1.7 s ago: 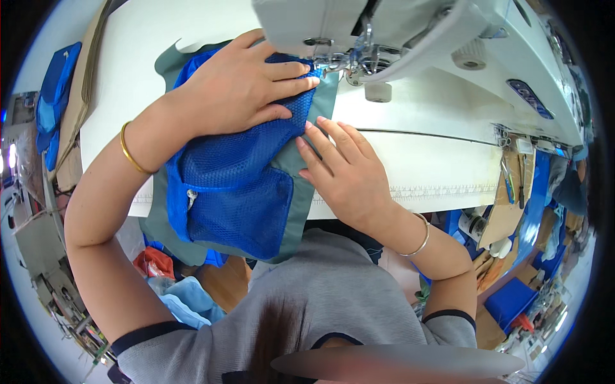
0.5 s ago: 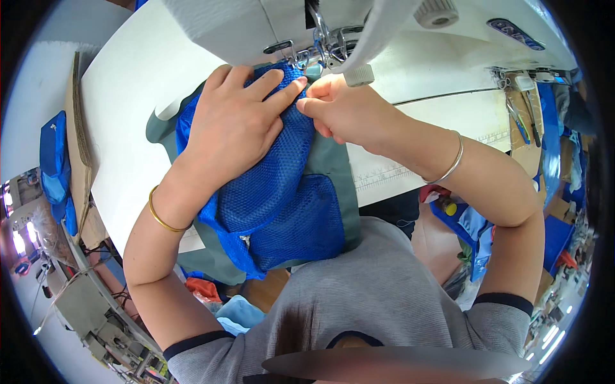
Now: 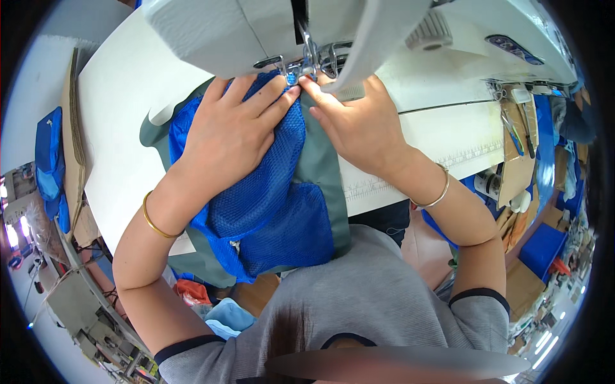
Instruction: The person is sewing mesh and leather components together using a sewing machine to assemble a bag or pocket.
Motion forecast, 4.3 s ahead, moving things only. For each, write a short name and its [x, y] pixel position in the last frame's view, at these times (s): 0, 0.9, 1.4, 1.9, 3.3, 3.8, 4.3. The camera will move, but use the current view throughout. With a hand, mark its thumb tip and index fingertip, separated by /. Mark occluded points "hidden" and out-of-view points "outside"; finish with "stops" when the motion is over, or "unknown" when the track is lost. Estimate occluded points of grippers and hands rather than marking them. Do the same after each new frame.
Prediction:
gray-green bag panel with blue mesh pockets: [254, 182] [253, 185] [257, 184] [255, 185] [242, 180] [241, 176] [239, 173]
left hand: [269, 124]/[290, 92] [276, 122]/[294, 93] [269, 122]/[289, 88] [275, 122]/[295, 89] [254, 162]/[276, 121] [255, 165]/[264, 145] [277, 186]/[284, 178]
right hand: [314, 114]/[317, 96] [319, 117]/[314, 94] [311, 155]/[305, 119] [306, 166]/[307, 120] [318, 205]/[308, 175] [319, 201]/[307, 177] [322, 204]/[311, 180]

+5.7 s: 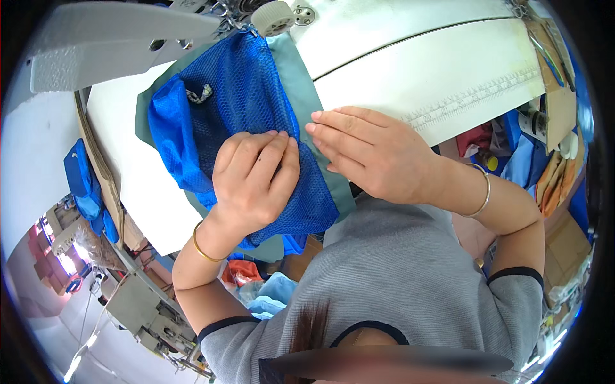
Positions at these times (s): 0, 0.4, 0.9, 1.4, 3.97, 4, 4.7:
left hand: [285, 159]/[290, 143] [278, 163]/[282, 143] [263, 149]/[259, 126] [289, 165]/[291, 151] [286, 120]/[293, 82] stops
right hand: [338, 164]/[318, 138] [340, 165]/[323, 138] [348, 164]/[330, 137] [350, 166]/[336, 145] [315, 157]/[318, 117] [321, 159]/[320, 115] [333, 148]/[329, 111]

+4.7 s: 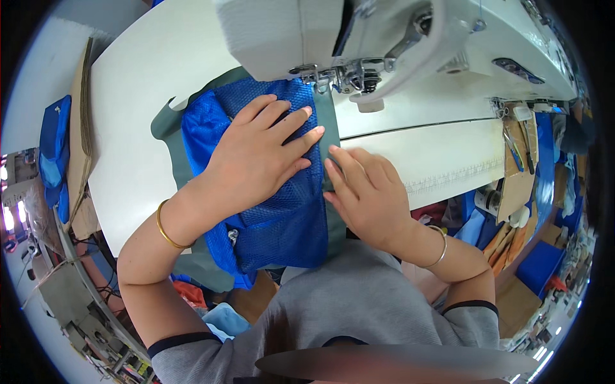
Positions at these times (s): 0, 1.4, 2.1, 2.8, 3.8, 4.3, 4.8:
gray-green bag panel with blue mesh pockets: [261, 182] [263, 179] [269, 160] [272, 158] [271, 158] [276, 158] [277, 155]
left hand: [299, 166]/[320, 133] [305, 162]/[319, 128] [294, 153]/[304, 114] [295, 147]/[307, 128] [298, 162]/[312, 139] [297, 159]/[318, 137] [293, 162]/[309, 135]
right hand: [329, 197]/[335, 165] [336, 186]/[332, 160] [340, 148]/[330, 123] [336, 145]/[326, 121] [336, 153]/[327, 135] [335, 152]/[326, 133] [308, 124]/[311, 148]

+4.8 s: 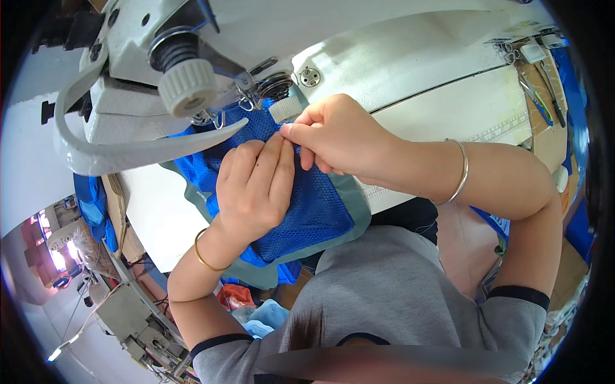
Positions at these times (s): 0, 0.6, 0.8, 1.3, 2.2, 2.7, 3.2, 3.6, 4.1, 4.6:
gray-green bag panel with blue mesh pockets: [259, 168] [260, 169] [258, 168] [257, 166] [244, 147] [243, 142] [241, 141] [235, 141] [297, 157] [298, 159]
left hand: [279, 169]/[283, 142] [284, 159]/[288, 133] [287, 163]/[294, 137] [296, 164]/[300, 138] [279, 136]/[277, 118] [274, 125]/[274, 107] [276, 122]/[274, 109] [254, 119]/[250, 104] [258, 134]/[260, 113] [258, 135]/[252, 130]
right hand: [282, 131]/[293, 152] [287, 133]/[301, 154] [319, 154]/[331, 155] [336, 157]/[314, 140] [321, 121]/[307, 110] [323, 114]/[302, 107] [321, 112]/[300, 103] [308, 147]/[290, 133] [353, 170]/[356, 165] [310, 125]/[314, 118]

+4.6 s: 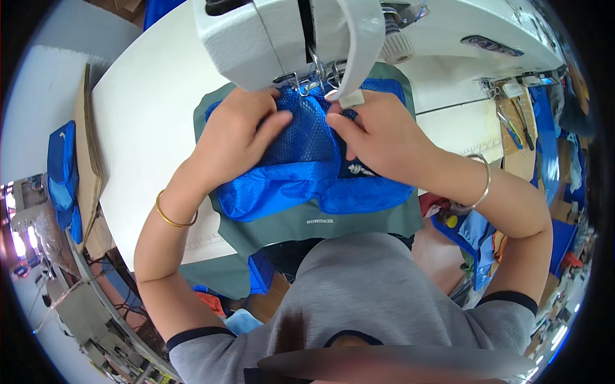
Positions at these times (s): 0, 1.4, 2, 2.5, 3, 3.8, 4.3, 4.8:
left hand: [276, 128]/[271, 122] [272, 115]/[294, 102] [284, 121]/[299, 104] [280, 124]/[303, 106] [291, 140]/[300, 101] [295, 146]/[304, 102] stops
right hand: [331, 126]/[332, 121] [304, 136]/[296, 120] [318, 193]/[325, 149] [323, 205]/[321, 158] [303, 219]/[298, 201] [326, 213]/[327, 188] [325, 214]/[328, 188] [323, 207]/[301, 182]

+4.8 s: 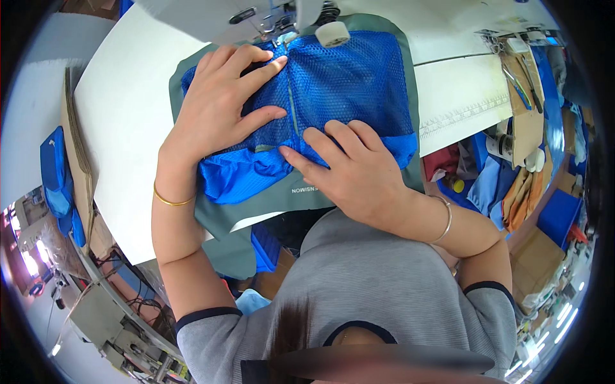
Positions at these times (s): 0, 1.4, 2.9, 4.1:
gray-green bag panel with blue mesh pockets: [296, 120] [295, 119] [251, 155] [252, 143]
left hand: [279, 112]/[281, 62] [278, 113]/[282, 65] [275, 143]/[287, 115] [275, 117]/[279, 92]
right hand: [319, 174]/[292, 148] [315, 178]/[292, 150] [315, 186]/[306, 154] [328, 143]/[309, 107]

